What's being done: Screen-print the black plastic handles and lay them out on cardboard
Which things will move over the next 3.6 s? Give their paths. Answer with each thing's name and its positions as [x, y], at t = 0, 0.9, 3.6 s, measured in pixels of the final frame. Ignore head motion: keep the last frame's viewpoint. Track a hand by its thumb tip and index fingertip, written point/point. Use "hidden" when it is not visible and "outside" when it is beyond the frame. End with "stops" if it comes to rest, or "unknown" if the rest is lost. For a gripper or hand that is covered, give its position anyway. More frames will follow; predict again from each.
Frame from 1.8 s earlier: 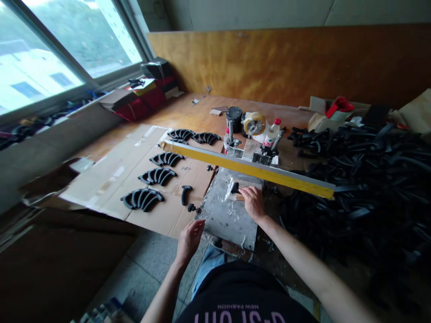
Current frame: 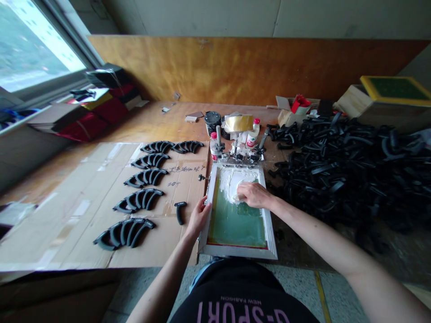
screen printing frame with green mesh: [238, 210] [248, 176] [240, 209]
small wooden squeegee: [241, 193] [239, 161] [239, 161]
left hand: [211, 204]/[208, 197] [196, 163]/[204, 164] [199, 189]/[206, 195]
right hand: [242, 196]/[240, 199] [264, 176]/[263, 172] [266, 172]/[265, 168]

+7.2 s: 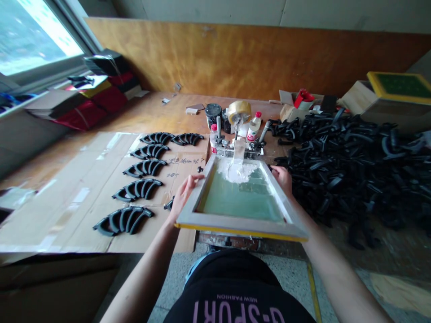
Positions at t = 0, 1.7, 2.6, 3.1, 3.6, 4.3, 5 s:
screen printing frame with green mesh: [240, 194] [248, 153] [241, 155] [241, 155] [245, 156] [240, 189] [234, 201]
small wooden squeegee: [239, 150] [239, 150] [239, 150] [239, 150] [239, 150] [239, 150] [236, 187]
curved black plastic handle: hidden [240, 184] hidden hidden hidden hidden [170, 213]
curved black plastic handle: hidden hidden [287, 189] [270, 178] [238, 183] hidden hidden
left hand: [194, 177]/[203, 179] [192, 151]/[203, 151] unknown
right hand: [278, 169]/[273, 167] [250, 183]/[249, 177] [286, 195]/[288, 186] [272, 182]/[269, 177] [245, 187]/[240, 184] [266, 171]/[261, 167] [240, 188]/[236, 190]

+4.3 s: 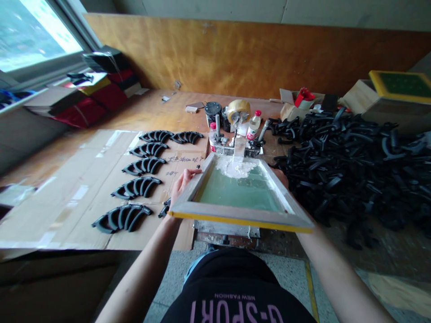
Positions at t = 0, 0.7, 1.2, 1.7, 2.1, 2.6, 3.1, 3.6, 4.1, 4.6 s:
screen printing frame with green mesh: [238, 188] [232, 200] [234, 200] [244, 167] [249, 151] stops
small wooden squeegee: [239, 148] [231, 184] [231, 171] [236, 142] stops
curved black plastic handle: hidden hidden hidden [238, 184] [234, 183] [214, 204] [164, 223] [161, 220] [154, 219] [151, 219]
curved black plastic handle: hidden hidden hidden hidden hidden hidden [270, 198] [235, 183] stops
left hand: [189, 172]/[200, 175] [206, 197]/[204, 190] [205, 195]/[203, 188] [188, 151]/[201, 154] [224, 196]/[228, 198] [214, 199]/[223, 208] [165, 221]/[174, 229] [175, 217]/[174, 213] [171, 215]/[170, 211] [171, 216]/[169, 211]
right hand: [265, 170]/[261, 166] [239, 187]/[235, 189] [233, 179]/[229, 173] [263, 166]/[261, 167] [240, 188]/[239, 190] [225, 207]/[221, 206] [268, 188]/[266, 191] [239, 186]/[234, 183] [187, 203]/[186, 200] [185, 205]/[186, 200]

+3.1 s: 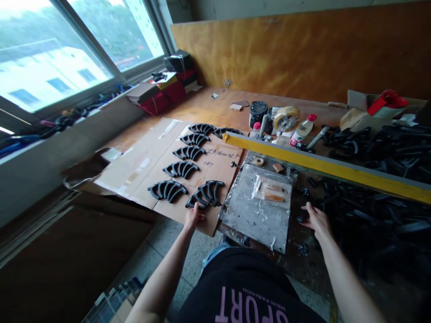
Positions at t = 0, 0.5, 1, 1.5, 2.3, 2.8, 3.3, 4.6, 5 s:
screen printing frame with green mesh: [300, 164] [300, 164] [300, 164] [300, 164] [300, 164] [300, 164] [300, 164] [271, 195] [261, 206]
small wooden squeegee: [290, 146] [290, 146] [290, 146] [290, 146] [290, 146] [290, 146] [290, 146] [290, 146] [282, 160]
curved black plastic handle: [218, 191] [218, 191] [215, 189] [219, 187] [213, 182] [209, 167] [230, 144] [235, 146] [235, 146]
curved black plastic handle: [211, 191] [211, 191] [211, 191] [213, 187] [207, 183] [203, 167] [224, 141] [230, 144] [230, 144]
curved black plastic handle: [205, 192] [205, 192] [205, 192] [205, 192] [201, 186] [197, 169] [218, 139] [225, 143] [225, 143]
curved black plastic handle: [200, 196] [200, 196] [200, 196] [197, 193] [194, 191] [190, 173] [212, 140] [219, 142] [219, 142]
curved black plastic handle: [195, 205] [194, 201] [189, 198] [187, 198] [185, 196] [183, 177] [206, 141] [214, 143] [214, 143]
curved black plastic handle: [304, 215] [267, 188] [270, 189] [270, 189] [270, 189] [270, 189] hidden hidden hidden
left hand: [196, 203]/[201, 212] [205, 203]/[204, 199] [202, 200]/[201, 196] [202, 200]/[201, 196] [197, 203]/[198, 200] [202, 206]/[206, 204] [204, 196]/[206, 193] [232, 166]/[238, 171] [237, 194]/[233, 186]
right hand: [306, 204]/[301, 207] [271, 193]/[267, 188] [217, 193]/[217, 191] [215, 195]/[216, 191] [201, 201]/[200, 192] [198, 184]/[198, 178] [212, 150]/[216, 147] [304, 194]/[298, 190] [271, 169]/[270, 164]

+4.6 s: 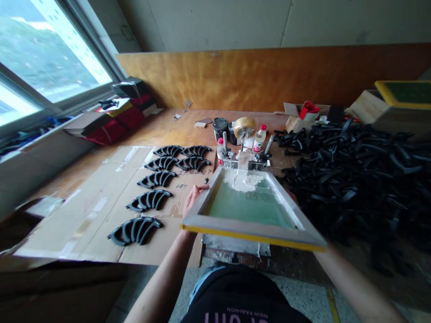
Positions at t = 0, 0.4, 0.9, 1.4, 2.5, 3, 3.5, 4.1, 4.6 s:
screen printing frame with green mesh: [245, 203] [242, 215] [242, 215] [246, 210] [244, 172] [252, 172] [241, 214] [241, 214] [245, 210]
small wooden squeegee: [243, 161] [242, 172] [239, 191] [246, 160] [246, 160] [246, 160] [243, 170] [241, 194] [244, 163]
curved black plastic handle: hidden hidden hidden hidden [288, 207] [244, 198] hidden hidden hidden
left hand: [200, 187]/[208, 190] [214, 211]/[211, 203] [214, 211]/[211, 204] [203, 193]/[209, 195] [201, 208]/[197, 216] [198, 162]/[211, 168] [215, 210]/[211, 201] [215, 209]/[212, 203] [200, 190]/[211, 193]
right hand: [272, 194]/[267, 191] [241, 178]/[239, 174] [245, 197]/[243, 200] [258, 162]/[258, 153] [286, 215]/[285, 201] [250, 200]/[245, 198] [248, 174]/[248, 163] [246, 197]/[242, 199] [260, 163]/[260, 154]

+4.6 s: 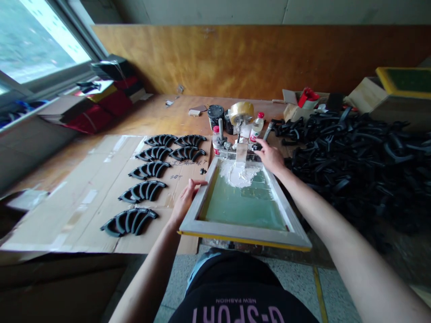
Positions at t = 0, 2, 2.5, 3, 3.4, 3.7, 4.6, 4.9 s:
screen printing frame with green mesh: [241, 199] [242, 194] [238, 203] [238, 203] [239, 204] [251, 163] stops
small wooden squeegee: [241, 153] [241, 153] [237, 176] [239, 190] [241, 157] [243, 146] stops
curved black plastic handle: hidden hidden hidden hidden hidden [242, 187] [194, 201] [177, 206]
curved black plastic handle: hidden hidden hidden hidden hidden hidden [287, 191] [270, 181]
left hand: [195, 180]/[207, 183] [198, 178]/[205, 179] [210, 201]/[208, 194] [210, 200]/[207, 193] [204, 191]/[208, 188] [198, 154]/[206, 155] unknown

